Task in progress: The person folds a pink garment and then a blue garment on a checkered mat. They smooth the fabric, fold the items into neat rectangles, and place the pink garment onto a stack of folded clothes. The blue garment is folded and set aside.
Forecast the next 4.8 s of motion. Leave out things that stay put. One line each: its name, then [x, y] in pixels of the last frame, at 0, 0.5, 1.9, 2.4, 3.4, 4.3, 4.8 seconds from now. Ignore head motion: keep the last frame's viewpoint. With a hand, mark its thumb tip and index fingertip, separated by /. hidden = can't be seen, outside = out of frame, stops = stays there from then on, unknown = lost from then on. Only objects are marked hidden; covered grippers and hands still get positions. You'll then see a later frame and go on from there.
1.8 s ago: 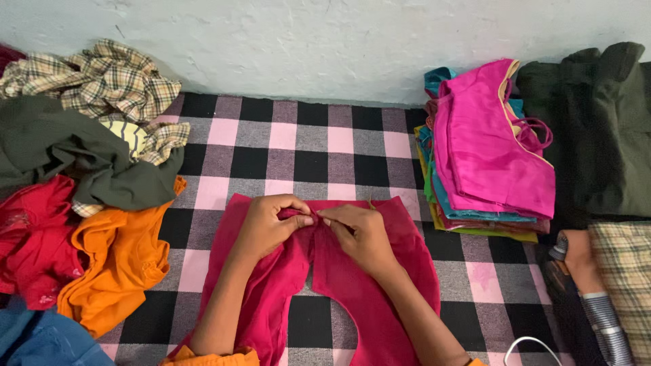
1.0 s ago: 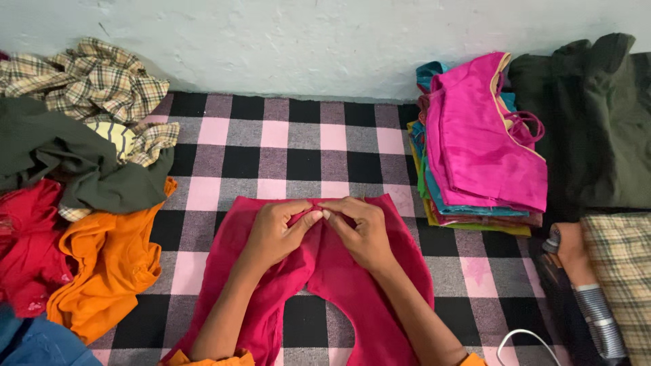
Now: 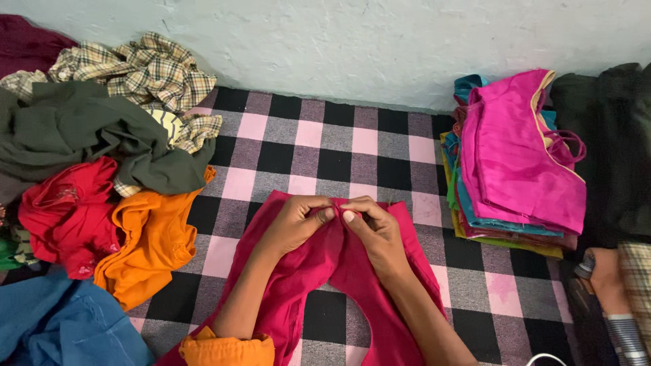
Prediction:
left hand: [335, 212]/[338, 216] [334, 202]/[325, 208] [329, 224]/[331, 206] [332, 222]/[335, 214] [331, 221]/[329, 213] [331, 218]/[331, 214] [330, 219]/[323, 217]

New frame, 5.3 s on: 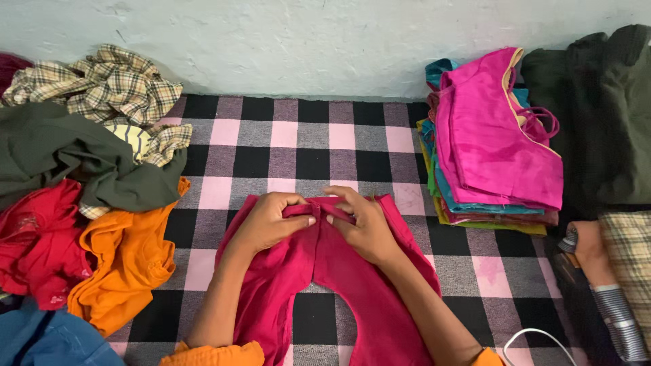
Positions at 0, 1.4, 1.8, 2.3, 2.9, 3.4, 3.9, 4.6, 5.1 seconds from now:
crimson pink blouse with green lining: [316, 271] [321, 265] [321, 266] [319, 267] [318, 265] [318, 263] [318, 263] [317, 258] [316, 256]
left hand: [312, 221]/[310, 218] [321, 230]/[308, 212] [315, 232]/[322, 211] [314, 236]/[318, 210] [313, 232]/[317, 209] [312, 231]/[316, 214] [312, 229]/[313, 213] [314, 222]/[303, 216] [313, 220]/[308, 209]
right hand: [330, 219]/[328, 191] [331, 212]/[340, 197] [328, 237]/[329, 203] [329, 235]/[328, 207] [326, 230]/[322, 206] [325, 227]/[325, 207] stops

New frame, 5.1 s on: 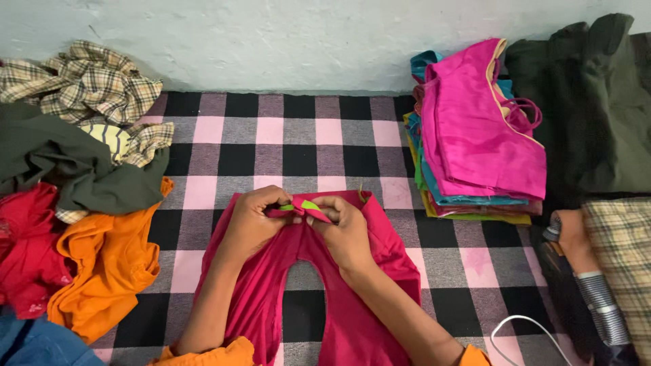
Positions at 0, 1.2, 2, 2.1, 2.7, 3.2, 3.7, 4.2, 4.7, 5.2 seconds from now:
left hand: [300, 217]/[295, 207] [295, 222]/[285, 212] [295, 231]/[303, 218] [299, 231]/[310, 221] [290, 228]/[299, 225] [298, 227]/[298, 215] [300, 232]/[290, 225] [294, 228]/[299, 217] [301, 225]/[304, 215] [297, 222]/[303, 211]
right hand: [311, 221]/[311, 204] [302, 225]/[315, 212] [299, 240]/[309, 229] [298, 239]/[312, 231] [305, 243]/[308, 230] [307, 239]/[319, 228] [313, 223]/[322, 224] [315, 223]/[313, 229] [309, 221]/[308, 223] [310, 220]/[305, 224]

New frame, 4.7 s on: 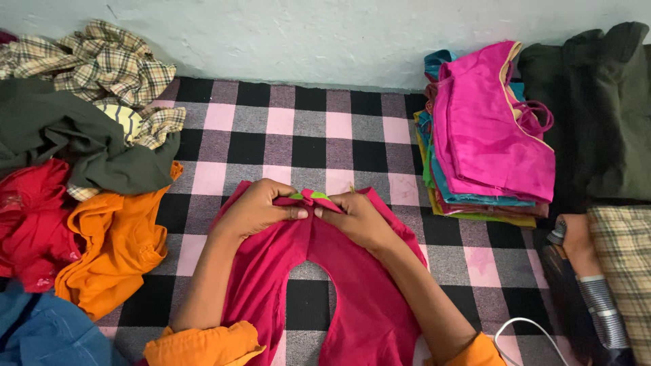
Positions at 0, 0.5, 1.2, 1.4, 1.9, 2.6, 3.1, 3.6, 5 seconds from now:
crimson pink blouse with green lining: [311, 253] [309, 250] [306, 247] [305, 243] [308, 252] [306, 245] stops
left hand: [308, 216]/[311, 206] [304, 213]/[310, 202] [303, 210]/[299, 197] [301, 207]/[288, 199] [310, 215]/[307, 203] [302, 226]/[294, 201] [304, 226]/[288, 206] [303, 226]/[284, 207] [300, 225]/[286, 211]
right hand: [317, 213]/[314, 215] [318, 212]/[311, 215] [317, 213]/[318, 211] [319, 210]/[315, 210] [318, 228]/[313, 205] [312, 231]/[304, 202] [313, 229]/[310, 202] [313, 231]/[308, 205] [306, 234]/[303, 205]

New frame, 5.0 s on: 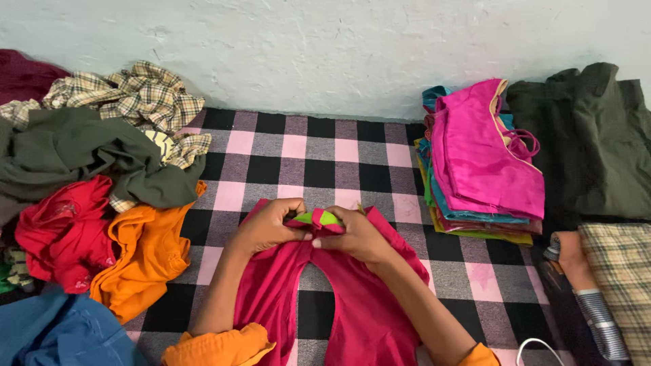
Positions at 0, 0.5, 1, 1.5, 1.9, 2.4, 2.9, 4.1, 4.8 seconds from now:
crimson pink blouse with green lining: [313, 256] [317, 254] [323, 250] [331, 251] stops
left hand: [310, 240]/[298, 226] [316, 237]/[303, 223] [315, 236]/[309, 223] [326, 225]/[328, 201] [328, 210]/[318, 213] [315, 225]/[307, 215] [315, 249]/[312, 238] [318, 255]/[314, 253] [306, 262]/[319, 250]
right hand: [315, 247]/[313, 221] [319, 240]/[316, 222] [338, 230]/[323, 213] [346, 215]/[341, 198] [349, 209]/[349, 212] [344, 216]/[349, 204] [335, 264]/[332, 251] [329, 260]/[338, 251] [334, 257]/[338, 251]

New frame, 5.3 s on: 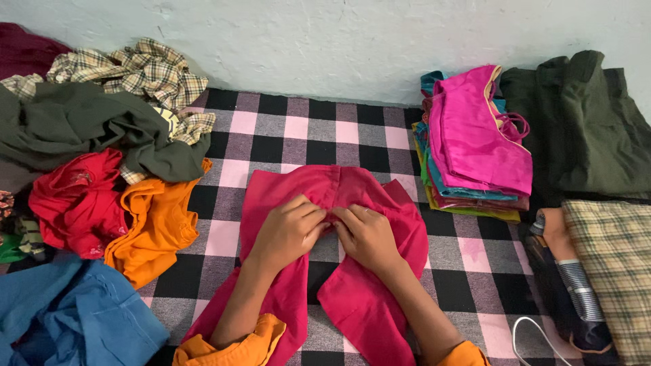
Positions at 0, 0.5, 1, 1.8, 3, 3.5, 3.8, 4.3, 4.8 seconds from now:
crimson pink blouse with green lining: [331, 224] [331, 222] [332, 224] [335, 224] [336, 238] [323, 246] [341, 276] [368, 279] [354, 312]
left hand: [324, 226]/[323, 215] [324, 230]/[321, 227] [322, 228]/[324, 220] [321, 225]/[328, 218] [259, 184]/[254, 174] [210, 167]/[201, 160] [157, 216]/[149, 188] [258, 182]/[249, 165] [358, 282]/[359, 267]
right hand: [336, 223]/[334, 210] [337, 228]/[334, 215] [339, 228]/[334, 213] [405, 180]/[405, 179] [441, 173]/[446, 170] [459, 194]/[459, 181] [532, 223]/[577, 228] [484, 193]/[495, 177] [367, 311]/[375, 270]

